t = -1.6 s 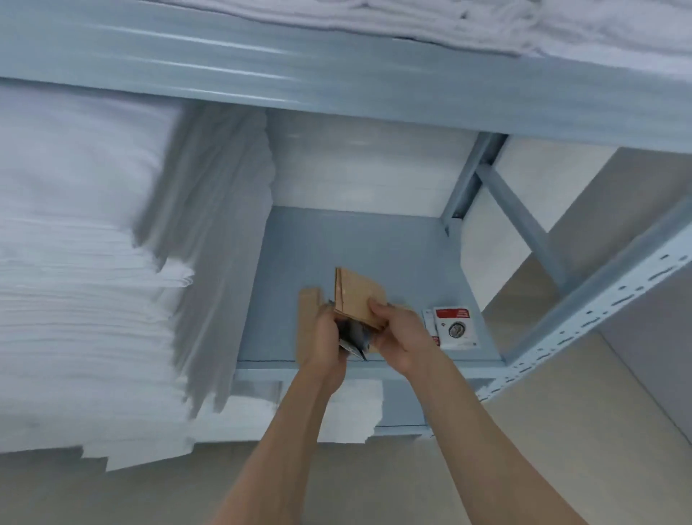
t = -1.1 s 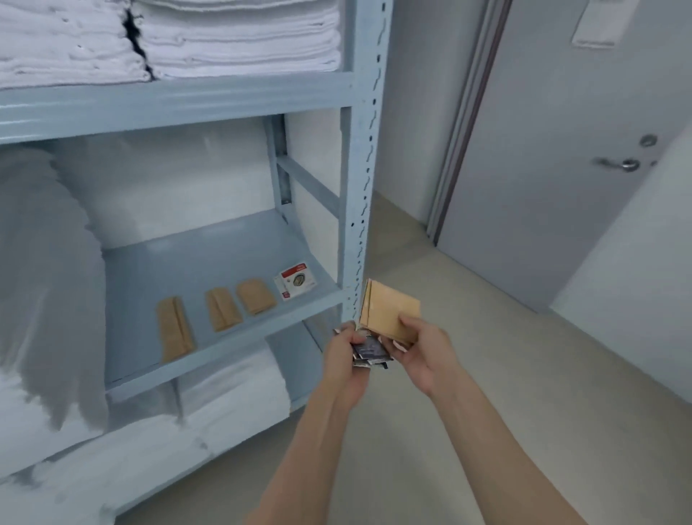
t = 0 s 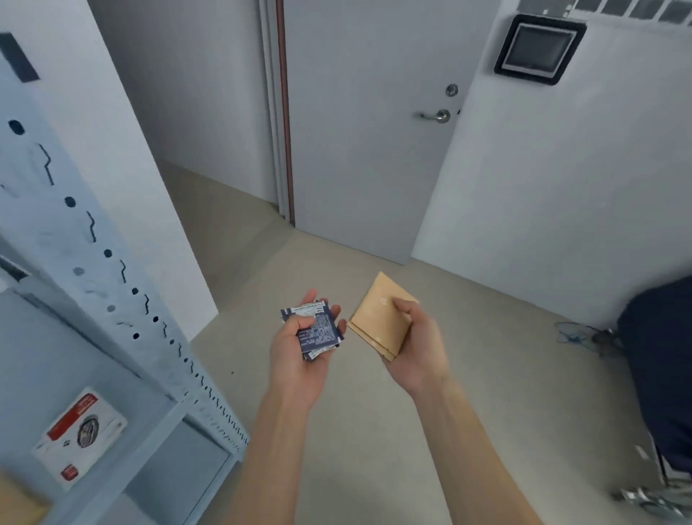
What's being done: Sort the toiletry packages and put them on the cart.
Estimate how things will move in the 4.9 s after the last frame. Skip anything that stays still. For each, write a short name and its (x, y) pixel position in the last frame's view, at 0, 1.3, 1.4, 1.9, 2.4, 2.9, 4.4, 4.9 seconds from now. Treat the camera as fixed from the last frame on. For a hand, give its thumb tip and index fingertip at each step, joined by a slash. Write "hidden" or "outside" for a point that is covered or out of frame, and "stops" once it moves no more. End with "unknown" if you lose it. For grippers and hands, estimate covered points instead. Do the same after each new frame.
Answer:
stack of flat brown paper packets: (383, 315) (330, 123) (317, 103) (273, 83) (228, 52) (186, 39) outside outside
bunch of dark blue sachets: (315, 329) (303, 130) (288, 112) (247, 94) (207, 59) (163, 38) outside (10, 5)
left hand: (317, 321)/(320, 294) (304, 127)/(302, 120) (286, 107)/(286, 102) (245, 89)/(244, 85) (208, 55)/(199, 51) (165, 34)/(160, 35) outside (6, 0)/outside
right hand: (388, 301)/(380, 295) (331, 124)/(327, 126) (316, 104)/(312, 104) (272, 82)/(270, 82) (227, 53)/(222, 48) (187, 40)/(183, 40) outside outside

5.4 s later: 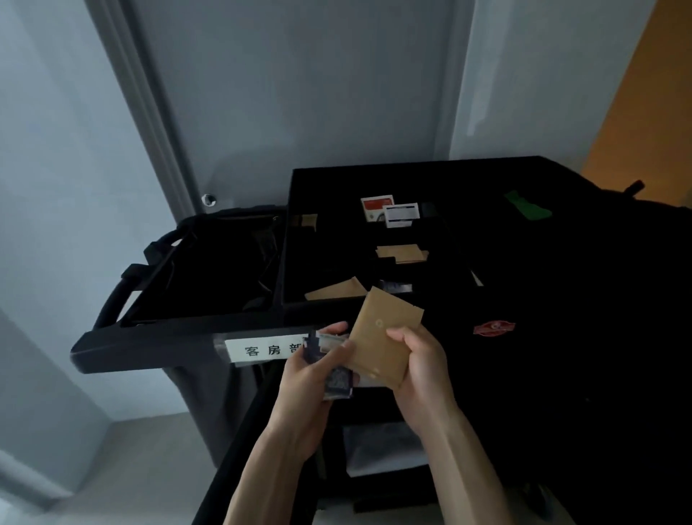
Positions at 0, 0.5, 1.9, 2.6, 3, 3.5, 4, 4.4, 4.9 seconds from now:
stack of flat brown paper packets: (383, 337) (411, 236) (397, 257) stops
bunch of dark blue sachets: (330, 368) (355, 243) hidden (407, 235) (404, 274) (409, 285) (409, 285) (397, 284) (397, 284)
left hand: (354, 345)/(352, 328) (374, 249)/(373, 237) (384, 253)/(386, 251) (398, 248)/(408, 243) (392, 271)/(400, 266) (408, 299)/(412, 275) (411, 297)/(409, 270) (382, 225)/(388, 222) (356, 256)/(361, 253)
right hand: (389, 330)/(382, 314) (414, 240)/(411, 227) (405, 251)/(406, 248) (409, 237)/(410, 237) (409, 278)/(403, 271) (407, 280)/(405, 274) (407, 278)/(407, 277) (406, 236)/(402, 235) (395, 244)/(377, 246)

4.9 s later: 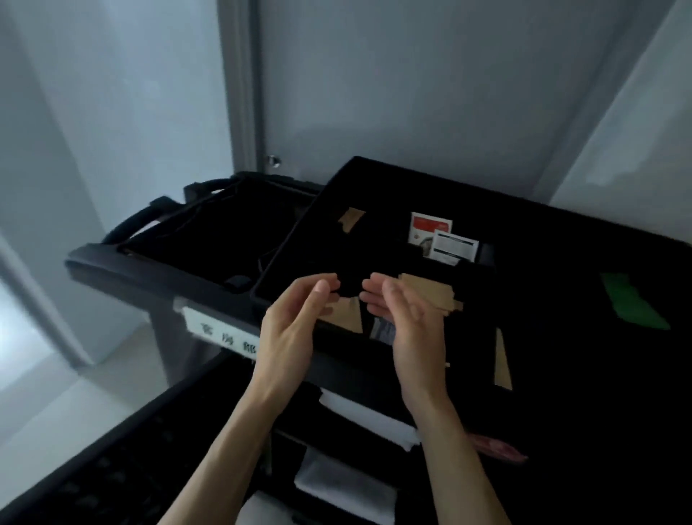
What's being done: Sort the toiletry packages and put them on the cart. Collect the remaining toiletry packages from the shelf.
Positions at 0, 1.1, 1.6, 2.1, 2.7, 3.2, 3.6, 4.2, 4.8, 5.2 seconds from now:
left hand: (325, 279)/(342, 276) outside outside outside outside outside outside outside outside outside
right hand: (389, 283)/(370, 276) outside outside outside outside outside outside outside outside outside

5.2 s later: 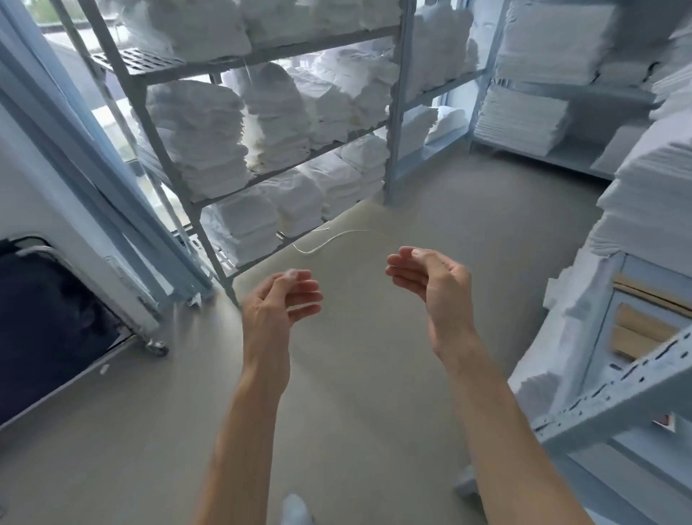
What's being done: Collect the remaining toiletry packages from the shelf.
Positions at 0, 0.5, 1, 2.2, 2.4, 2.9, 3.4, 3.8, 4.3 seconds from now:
bunch of long brown paper packets: (652, 296) (652, 296) (652, 296) (652, 296) (652, 296) (652, 296) (671, 299) (662, 290) (671, 230)
bunch of shorter narrow brown packets: (647, 324) (647, 324) (647, 324) (647, 324) (647, 324) (647, 324) (674, 327) (670, 322) (672, 253)
left hand: (292, 276)/(313, 276) (359, 160)/(369, 163) (432, 146)/(438, 149) (599, 204)/(599, 210) (609, 221)/(607, 225) (626, 260)/(628, 260) (625, 290)/(644, 285) (628, 277)/(630, 281) (646, 222)/(656, 230)
right hand: (416, 254)/(398, 254) (432, 176)/(422, 175) (494, 165)/(487, 167) (614, 218)/(609, 219) (618, 238)/(620, 238) (634, 281)/(642, 297) (634, 310)/(657, 321) (631, 310)/(655, 321) (656, 242)/(665, 244)

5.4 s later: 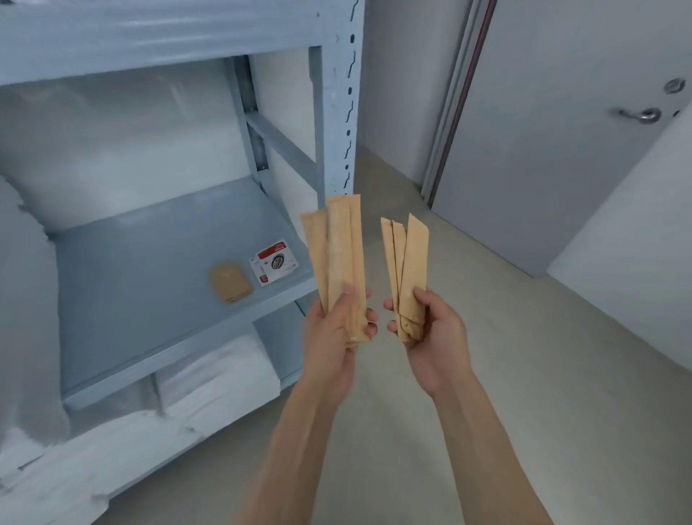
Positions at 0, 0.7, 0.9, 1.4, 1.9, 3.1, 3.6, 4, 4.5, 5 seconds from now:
bunch of long brown paper packets: (337, 267) (531, 226) (520, 188) (516, 112) (524, 66) (412, 19) (404, 6) (385, 8) outside outside
bunch of shorter narrow brown packets: (407, 277) (592, 268) (586, 228) (575, 139) (558, 84) (433, 31) (419, 16) (400, 16) (375, 1) outside
left hand: (352, 284)/(359, 286) (538, 245)/(540, 246) (530, 203)/(531, 207) (522, 124)/(522, 128) (529, 75)/(527, 77) (418, 22)/(416, 24) (409, 7)/(406, 10) (390, 10)/(387, 13) outside outside
right hand: (413, 292)/(396, 286) (603, 279)/(586, 265) (592, 235)/(577, 226) (576, 141)/(569, 138) (565, 84)/(556, 84) (438, 23)/(432, 26) (424, 9)/(420, 12) (404, 10)/(400, 13) outside outside

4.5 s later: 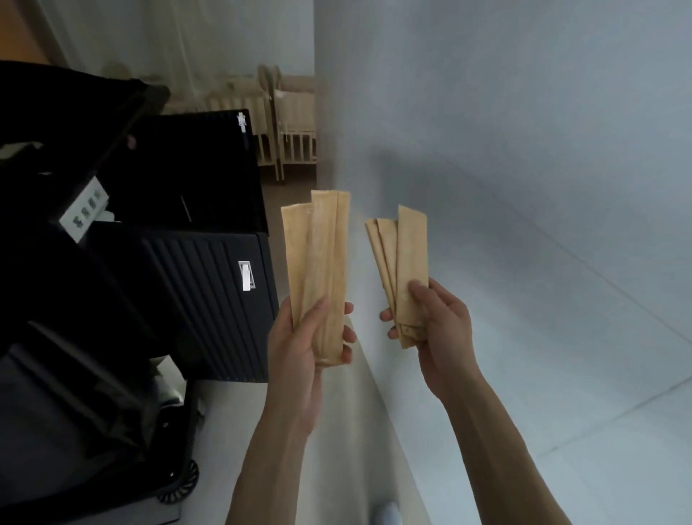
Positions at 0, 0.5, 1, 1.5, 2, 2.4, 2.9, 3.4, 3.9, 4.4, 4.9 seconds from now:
bunch of long brown paper packets: (319, 276) (298, 155) (250, 128) (169, 122) (150, 115) (115, 114) (28, 98) outside outside (28, 93) (34, 96)
bunch of shorter narrow brown packets: (401, 275) (338, 155) (281, 127) (199, 117) (164, 108) (140, 104) (62, 78) (14, 61) (36, 62) (83, 130) (82, 137)
left hand: (330, 302)/(333, 291) (307, 165)/(309, 165) (260, 134)/(261, 136) (181, 125)/(179, 127) (162, 117)/(157, 120) (131, 118)/(125, 120) (47, 102)/(39, 101) (2, 99)/outside (9, 89)/(1, 92) (38, 91)/(31, 97) (42, 95)/(35, 99)
right hand: (410, 284)/(395, 286) (346, 160)/(336, 162) (285, 130)/(278, 137) (203, 119)/(197, 123) (170, 107)/(161, 113) (146, 105)/(138, 107) (71, 83)/(59, 80) (22, 73)/(9, 62) (40, 71)/(30, 59) (79, 127)/(67, 130) (72, 132)/(55, 132)

